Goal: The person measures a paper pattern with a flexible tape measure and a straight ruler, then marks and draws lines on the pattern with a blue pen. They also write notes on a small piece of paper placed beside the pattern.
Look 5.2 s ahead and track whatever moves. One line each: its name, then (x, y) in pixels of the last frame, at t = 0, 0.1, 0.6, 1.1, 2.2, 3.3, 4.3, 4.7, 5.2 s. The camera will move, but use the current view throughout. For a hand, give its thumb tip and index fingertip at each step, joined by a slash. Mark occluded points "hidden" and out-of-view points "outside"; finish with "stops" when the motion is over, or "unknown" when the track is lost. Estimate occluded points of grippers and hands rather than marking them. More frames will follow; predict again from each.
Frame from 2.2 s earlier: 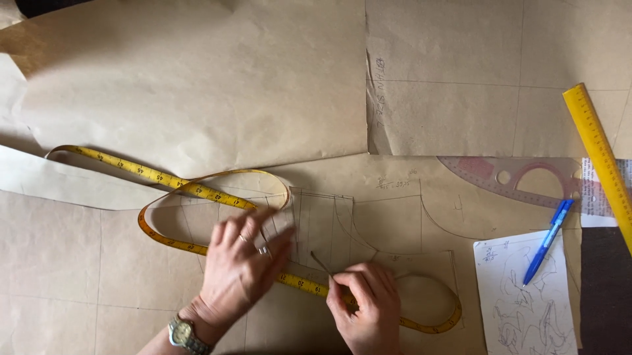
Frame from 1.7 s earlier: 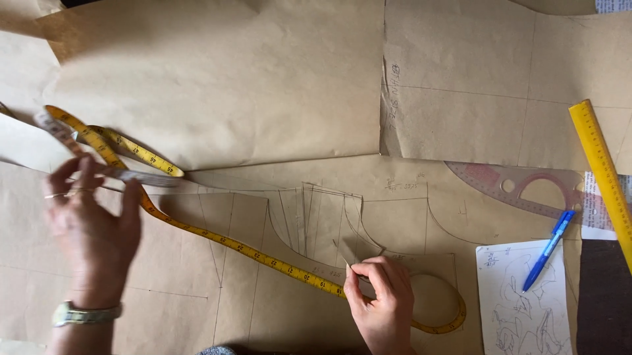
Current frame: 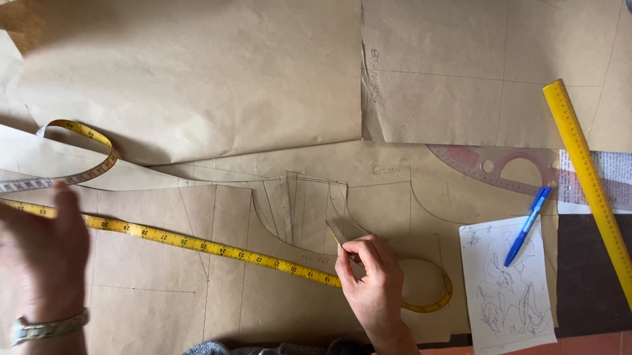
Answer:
yellow tape measure: (197, 245) (199, 245) (198, 242) (204, 240) (184, 230) (184, 230) (184, 229) (175, 225) (242, 249)
right hand: (346, 247)/(346, 257) (347, 243)/(346, 255) (346, 237)/(348, 247) (348, 232)/(346, 239) (341, 214)/(341, 222) (342, 213)/(342, 222) (342, 211)/(342, 221) (344, 213)/(343, 220) (351, 217)/(348, 223)

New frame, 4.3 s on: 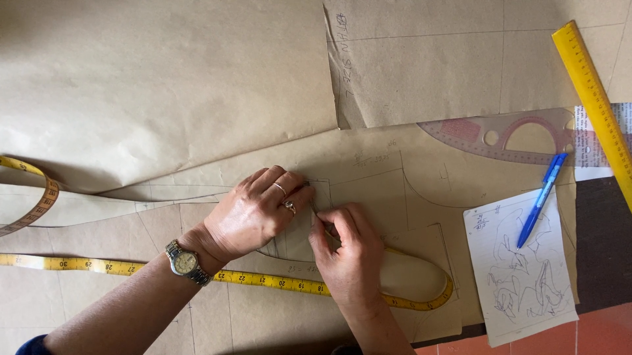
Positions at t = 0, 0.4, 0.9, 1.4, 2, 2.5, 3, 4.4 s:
yellow tape measure: (130, 268) (117, 266) (210, 274) (210, 275) (224, 276) (226, 277) (230, 275) (276, 280)
left hand: (291, 190)/(306, 193) (297, 190)/(300, 197) (293, 182)/(297, 197) (295, 183)/(300, 195) (314, 192)/(312, 207) (319, 198)/(315, 208) (317, 199)/(313, 207) (334, 212)/(332, 223)
right hand: (321, 215)/(321, 227) (323, 216)/(322, 226) (333, 219)/(328, 228) (333, 220)/(329, 228) (332, 220)/(331, 226) (334, 239)/(345, 233) (346, 230)/(347, 233) (348, 229)/(348, 233)

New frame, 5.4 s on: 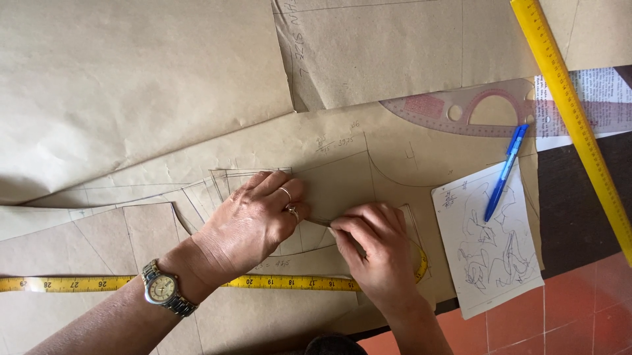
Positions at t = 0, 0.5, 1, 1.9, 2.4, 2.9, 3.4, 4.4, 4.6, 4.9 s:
yellow tape measure: (242, 281) (244, 281) (243, 281) (178, 280) (184, 280) (185, 279) (188, 279) (207, 279) (212, 278) (214, 278)
left hand: (293, 207)/(300, 211) (293, 207)/(297, 212) (291, 206)/(295, 214) (318, 217)/(320, 220) (322, 216)/(324, 217) (323, 216)/(323, 218) (339, 222)/(341, 212) (340, 214)/(352, 218) stops
right hand: (333, 225)/(334, 230) (338, 220)/(337, 227) (341, 221)/(338, 228) (353, 224)/(357, 222) (367, 217)/(367, 221) (368, 215)/(368, 222) (368, 214)/(368, 219) (419, 208)/(416, 210) (422, 206)/(420, 209) (418, 208)/(415, 205)

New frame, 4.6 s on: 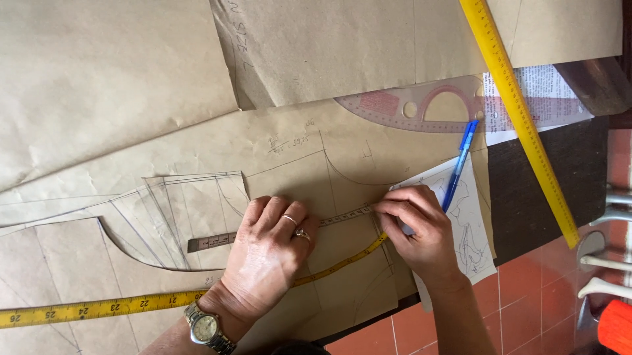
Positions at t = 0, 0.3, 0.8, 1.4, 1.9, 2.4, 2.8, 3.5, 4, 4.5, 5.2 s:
yellow tape measure: (148, 302) (150, 302) (146, 300) (144, 301) (144, 300) (147, 301) (151, 300) (161, 295) (175, 288) (190, 282) (177, 297)
left hand: (297, 219)/(307, 224) (296, 218)/(306, 224) (302, 219)/(309, 221) (304, 218)/(309, 220) (310, 220)/(314, 220) (325, 219)/(332, 218) (321, 216)/(333, 219) (321, 214)/(334, 216) (327, 211)/(336, 214) (337, 207)/(338, 215) (340, 213)/(336, 221)
right hand: (379, 206)/(377, 209) (375, 208)/(372, 205) (353, 212)/(349, 215) (352, 211)/(349, 213) (351, 209)/(349, 211) (349, 210)/(348, 212) (376, 209)/(374, 203) (384, 202)/(377, 204) (389, 200)/(378, 204) (385, 198)/(379, 203) (466, 188)/(474, 184)

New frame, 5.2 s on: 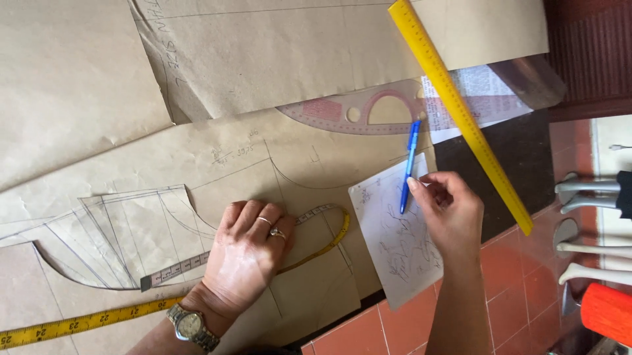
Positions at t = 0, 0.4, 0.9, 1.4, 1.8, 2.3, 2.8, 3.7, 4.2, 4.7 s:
yellow tape measure: (114, 316) (107, 326) (115, 330) (114, 332) (114, 331) (116, 329) (105, 332) (95, 349) (97, 354) (111, 349)
blue pen: (410, 166) (425, 168) (443, 207) (438, 205) (438, 203) (439, 202) (446, 199) stops
left hand: (288, 218)/(284, 226) (295, 227)/(282, 233) (298, 228)/(285, 233) (296, 228)/(286, 233) (297, 227)/(287, 231) (297, 227)/(286, 231) (295, 229)/(281, 232) (306, 230)/(288, 230) stops
right hand: (410, 185)/(419, 180) (414, 191)/(416, 189) (409, 192)/(413, 189) (406, 192)/(407, 188) (405, 191)/(407, 187) (406, 192)/(407, 187) (413, 194)/(409, 194) (415, 192)/(412, 192) (420, 192)/(416, 192) (422, 194)/(419, 196)

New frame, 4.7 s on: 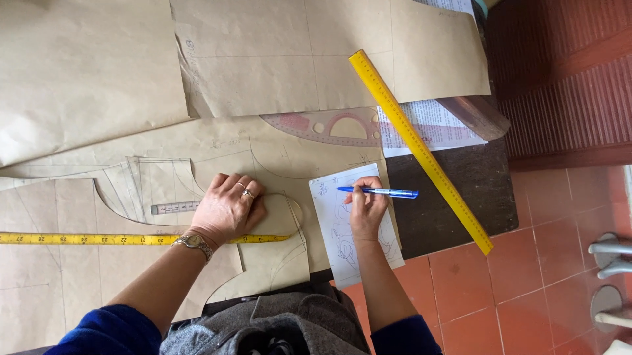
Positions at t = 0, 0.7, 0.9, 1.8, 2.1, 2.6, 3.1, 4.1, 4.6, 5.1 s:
yellow tape measure: (118, 240) (120, 239) (117, 242) (123, 246) (125, 243) (118, 242) (84, 237) (111, 232) stops
blue pen: (377, 191) (378, 193) (376, 194) (415, 192) (444, 189) (440, 183) (415, 183) (323, 227) (347, 216) (342, 211)
yellow straight ruler: (422, 153) (422, 153) (422, 153) (422, 153) (421, 155) (422, 158) (398, 154) hidden hidden outside
small white note paper: (346, 226) (346, 226) (346, 226) (346, 226) (346, 226) (346, 226) (346, 226) (362, 218) (384, 217) (371, 221)
left hand: (266, 199)/(255, 197) (265, 199)/(256, 198) (264, 200)/(254, 199) (198, 263)/(201, 255) (168, 247)/(174, 238) (182, 251)/(182, 243) (192, 258)/(188, 252) unknown
right hand: (355, 187)/(354, 188) (354, 187)/(353, 187) (353, 187)/(352, 187) (408, 172)/(406, 163) (427, 186)/(446, 167) (429, 188)/(439, 164) (400, 191)/(408, 165) (316, 225)/(310, 202) (343, 224)/(342, 192) (335, 194)/(337, 184)

